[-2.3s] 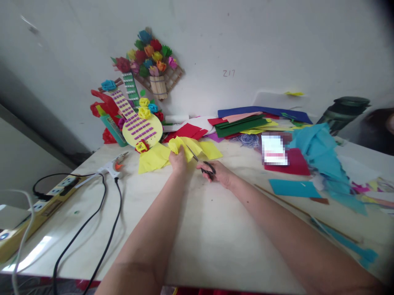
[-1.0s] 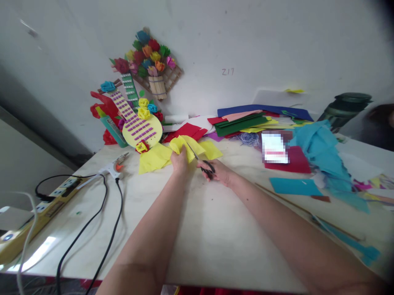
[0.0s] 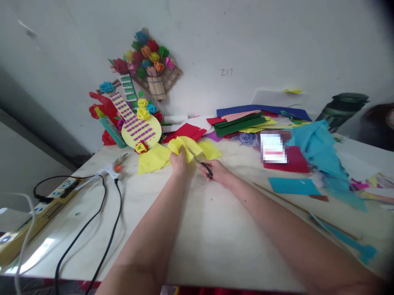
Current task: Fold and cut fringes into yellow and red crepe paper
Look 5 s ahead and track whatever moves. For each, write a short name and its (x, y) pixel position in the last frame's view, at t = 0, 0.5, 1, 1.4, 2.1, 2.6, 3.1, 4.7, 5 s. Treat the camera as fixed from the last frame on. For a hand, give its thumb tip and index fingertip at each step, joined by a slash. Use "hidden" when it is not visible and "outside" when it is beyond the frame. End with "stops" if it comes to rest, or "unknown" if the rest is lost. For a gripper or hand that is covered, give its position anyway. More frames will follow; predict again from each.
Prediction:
left hand: (182, 145)/(181, 145) (184, 145)/(183, 145) (185, 146)/(184, 145) (184, 146)/(183, 146) (187, 146)/(186, 146) (186, 146)/(186, 146) (188, 146)/(187, 145) stops
right hand: (197, 165)/(202, 171) (198, 160)/(199, 168) (198, 162)/(199, 168) (197, 164)/(201, 170) (199, 162)/(201, 169) (197, 164)/(201, 169) (200, 159)/(200, 166) (197, 166)/(198, 156) unknown

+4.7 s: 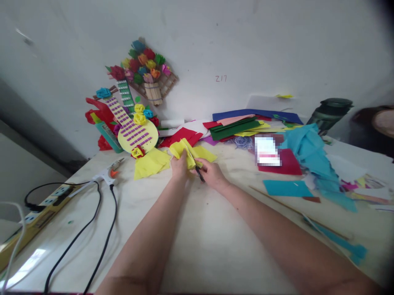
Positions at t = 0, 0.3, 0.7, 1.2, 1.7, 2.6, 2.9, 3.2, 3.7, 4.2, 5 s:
black-handled scissors: (197, 168) (198, 166) (201, 163) (201, 163) (201, 162) (200, 163) (201, 166) (202, 163) stops

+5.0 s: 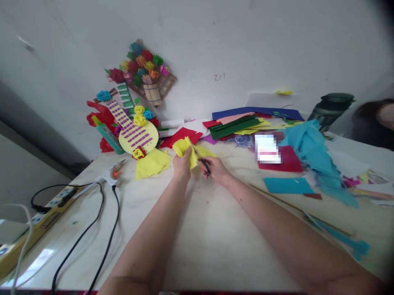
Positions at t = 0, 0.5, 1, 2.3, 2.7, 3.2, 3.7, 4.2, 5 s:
black-handled scissors: (201, 161) (203, 158) (203, 157) (205, 157) (204, 156) (206, 156) (207, 157) (208, 156) (207, 154)
right hand: (198, 163)/(198, 164) (200, 160)/(202, 166) (200, 160)/(200, 162) (200, 157)/(200, 157) (201, 157)/(202, 158) (203, 156)/(204, 157) (203, 156)/(205, 154) (204, 154)/(205, 154) (205, 153)/(206, 153)

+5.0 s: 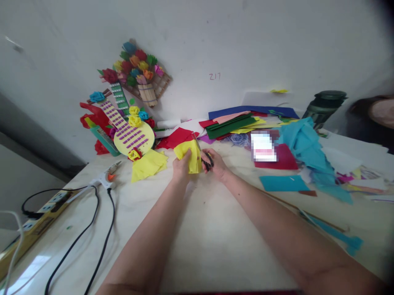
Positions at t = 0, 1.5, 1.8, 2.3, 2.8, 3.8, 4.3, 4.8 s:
black-handled scissors: (203, 154) (198, 158) (199, 154) (226, 153) (229, 156) stops
folded yellow crepe paper: (188, 153) (168, 153) (167, 153) (171, 153) (181, 153) (191, 155) stops
yellow crepe paper offcut: hidden (189, 161) (192, 156) (219, 151) (222, 147) stops
left hand: (191, 150)/(190, 152) (169, 152)/(168, 152) (169, 152)/(168, 153) (174, 151)/(173, 152) (186, 153)/(186, 152) (182, 152)/(184, 153) stops
right hand: (201, 153)/(202, 153) (198, 163)/(203, 155) (207, 160)/(204, 155) (234, 157)/(234, 156) (190, 153)/(193, 159) (206, 149)/(209, 155) (206, 151)/(205, 141) (205, 150)/(204, 145)

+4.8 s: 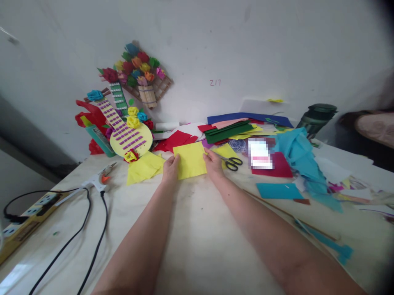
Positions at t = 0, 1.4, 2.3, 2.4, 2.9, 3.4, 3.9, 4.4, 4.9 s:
folded yellow crepe paper: (190, 160) (194, 161) (148, 156) (145, 160) (150, 163) (144, 166) stops
yellow crepe paper square: hidden (197, 153) (199, 153) (199, 153) (198, 154) (197, 155) (170, 152) (146, 163) (147, 163)
left hand: (180, 156)/(182, 158) (182, 158)/(185, 155) (138, 159)/(132, 154) (134, 163)/(128, 160) (149, 157)/(140, 153) (189, 162)/(186, 148) (163, 160)/(164, 152) (162, 159)/(155, 149) (205, 156)/(194, 140)
right hand: (204, 155)/(203, 150) (205, 155)/(203, 153) (206, 153)/(206, 154) (207, 154)/(205, 154) (206, 154)/(205, 154) (203, 155)/(202, 154) (200, 156)/(200, 159) (199, 158)/(199, 160) (210, 143)/(208, 138)

